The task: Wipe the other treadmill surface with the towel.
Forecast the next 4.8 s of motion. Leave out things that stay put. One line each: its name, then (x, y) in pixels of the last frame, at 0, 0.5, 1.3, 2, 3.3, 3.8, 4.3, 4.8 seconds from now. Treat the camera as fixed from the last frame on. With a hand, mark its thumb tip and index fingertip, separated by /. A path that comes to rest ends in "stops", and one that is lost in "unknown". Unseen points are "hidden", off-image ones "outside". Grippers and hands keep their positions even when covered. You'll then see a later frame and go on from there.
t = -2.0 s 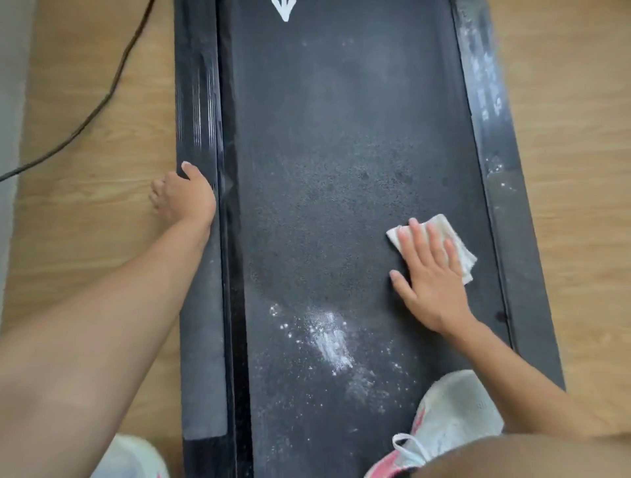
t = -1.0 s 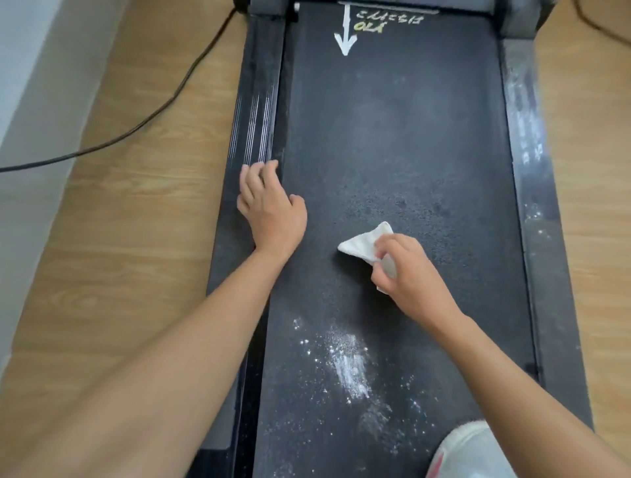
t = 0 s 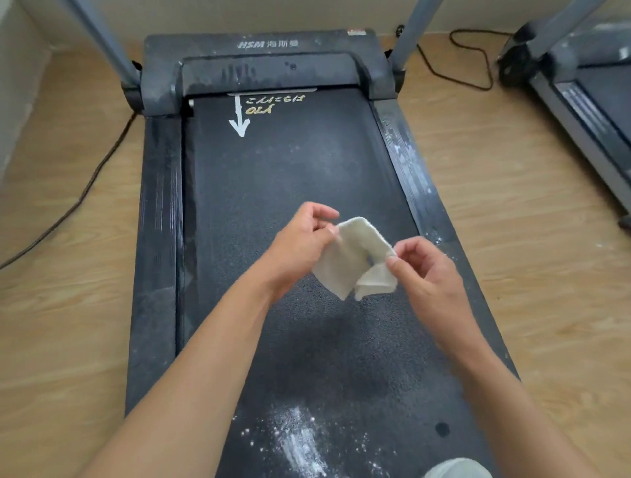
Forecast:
small white towel: (356, 258) (392, 273) (384, 254) (351, 281) (387, 242) (387, 223) (353, 263) (351, 275)
left hand: (333, 226)/(339, 217) (380, 256)/(363, 253) (381, 270)/(373, 259) (381, 211)/(391, 211) (319, 208)/(318, 212) (327, 192)/(325, 178) (353, 192)/(364, 255) (350, 193)/(357, 263)
right hand: (385, 260)/(387, 262) (404, 222)/(404, 227) (395, 243)/(384, 214) (334, 284)/(337, 287) (458, 241)/(454, 245) (463, 225)/(473, 197) (332, 252)/(343, 230) (350, 275)/(347, 249)

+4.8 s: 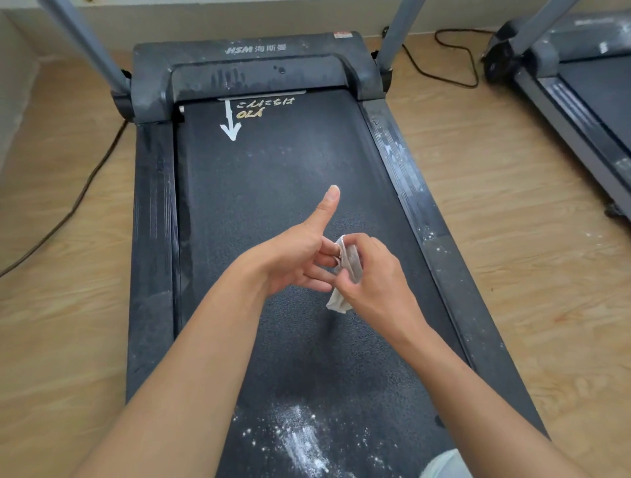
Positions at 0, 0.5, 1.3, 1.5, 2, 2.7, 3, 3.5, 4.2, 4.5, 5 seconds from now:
small white towel: (345, 271) (344, 284) (334, 271) (320, 276) (244, 283) (224, 306) (224, 290) (269, 342) (254, 333) (258, 315) (267, 350)
left hand: (340, 191)/(351, 260) (327, 185)/(336, 226) (327, 233)/(317, 245) (311, 239)/(306, 248) (164, 317)/(158, 294) (165, 342)/(150, 305) (169, 344)/(155, 307) (187, 355)/(180, 319) (241, 352)/(222, 319) (231, 347)/(215, 312) (240, 391)/(214, 353)
right hand: (345, 271)/(340, 246) (346, 277)/(340, 252) (353, 268)/(360, 253) (332, 264)/(312, 268) (244, 276)/(234, 271) (225, 292)/(235, 302) (236, 281)/(240, 292) (288, 346)/(285, 347) (275, 333)/(265, 340) (278, 305)/(262, 312) (271, 378)/(266, 341)

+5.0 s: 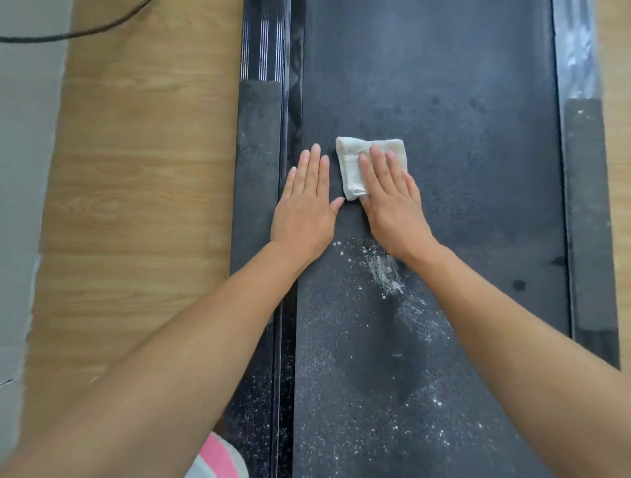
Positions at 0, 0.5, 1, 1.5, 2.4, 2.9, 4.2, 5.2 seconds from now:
small white towel: (369, 166) (365, 136) (331, 169) (335, 250) (338, 302) (360, 327) (414, 316) (464, 171)
left hand: (337, 195)/(317, 156) (332, 177)/(321, 136) (268, 193)/(255, 156) (266, 192)/(254, 156) (268, 194)/(254, 156) (269, 194)/(255, 158) (317, 226)/(299, 173) (319, 228)/(310, 184)
right hand: (367, 193)/(369, 157) (367, 161)/(362, 132) (329, 203)/(326, 193) (294, 255)/(312, 214) (306, 297)/(322, 259) (326, 320)/(346, 280) (375, 303)/(397, 268) (427, 152)/(457, 128)

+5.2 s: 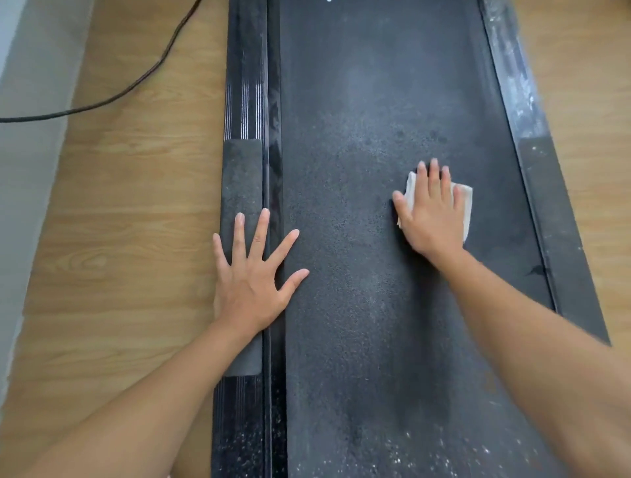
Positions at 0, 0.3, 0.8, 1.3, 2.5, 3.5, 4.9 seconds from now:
small white towel: (437, 207) (465, 344) (487, 210) (503, 222) (520, 390) (493, 208) (500, 224)
left hand: (303, 270)/(292, 229) (302, 270)/(290, 229) (302, 271)/(291, 230) (301, 272)/(291, 231) (304, 271)/(291, 231) (299, 269)/(287, 230) (252, 323)/(244, 223)
right hand: (400, 192)/(425, 169) (425, 337)/(445, 300) (452, 207)/(468, 177) (465, 216)/(489, 189) (501, 373)/(497, 337) (510, 256)/(506, 239) (456, 213)/(488, 203)

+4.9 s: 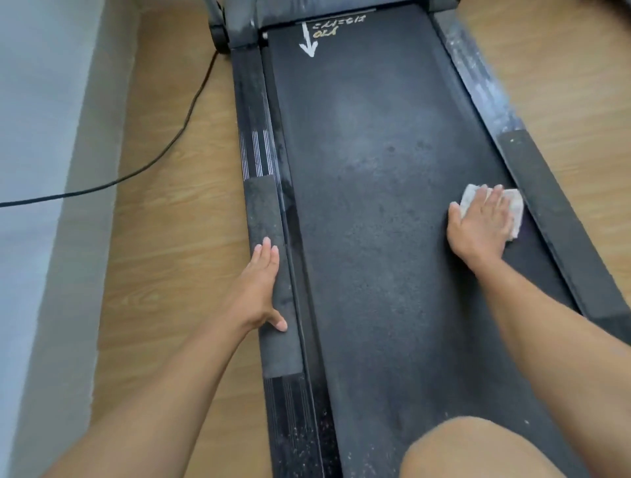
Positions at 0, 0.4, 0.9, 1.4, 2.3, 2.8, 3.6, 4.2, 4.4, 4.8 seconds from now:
small white towel: (492, 210) (373, 237) (355, 248) (521, 246) (453, 273) (536, 266) (440, 306) (342, 373) (555, 335) (370, 368)
left hand: (287, 330)/(269, 244) (289, 325)/(270, 238) (287, 326)/(268, 243) (286, 332)/(268, 244) (287, 330)/(271, 244) (286, 332)/(267, 245) (288, 324)/(271, 242) (287, 318)/(268, 252) (288, 321)/(267, 260) (295, 323)/(271, 263)
right hand: (450, 206)/(479, 193) (359, 257)/(353, 228) (328, 271)/(338, 234) (474, 251)/(506, 227) (399, 289)/(441, 255) (492, 279)/(513, 245) (404, 335)/(418, 290) (319, 429)/(321, 364) (498, 343)/(530, 305) (328, 407)/(354, 350)

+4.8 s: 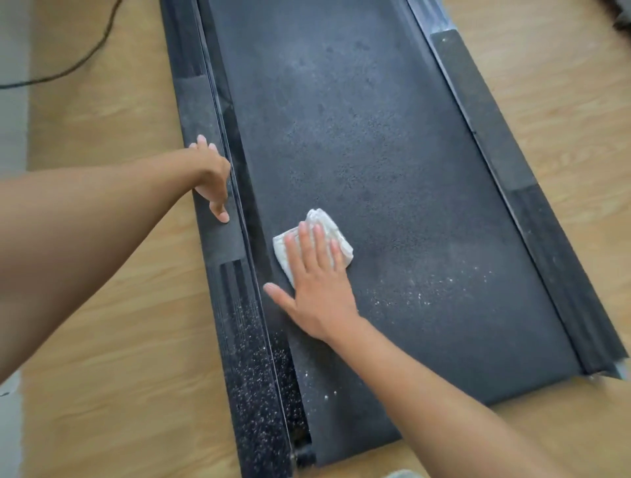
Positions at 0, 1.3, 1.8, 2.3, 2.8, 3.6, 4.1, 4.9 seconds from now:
small white towel: (313, 246) (295, 262) (355, 211) (354, 243) (324, 221) (345, 253) (346, 255) (344, 277)
left hand: (238, 217)/(210, 163) (257, 222)/(219, 171) (347, 229)/(336, 225) (344, 237)/(348, 241) (288, 247)/(293, 235) (368, 231)/(362, 208) (366, 212)/(361, 211) (326, 294)/(316, 293)
right hand: (272, 283)/(297, 234) (308, 276)/(301, 269) (354, 216)/(344, 211) (359, 241)/(378, 224) (377, 230)/(392, 219) (383, 253)/(397, 230) (383, 255)/(396, 231) (368, 317)/(359, 290)

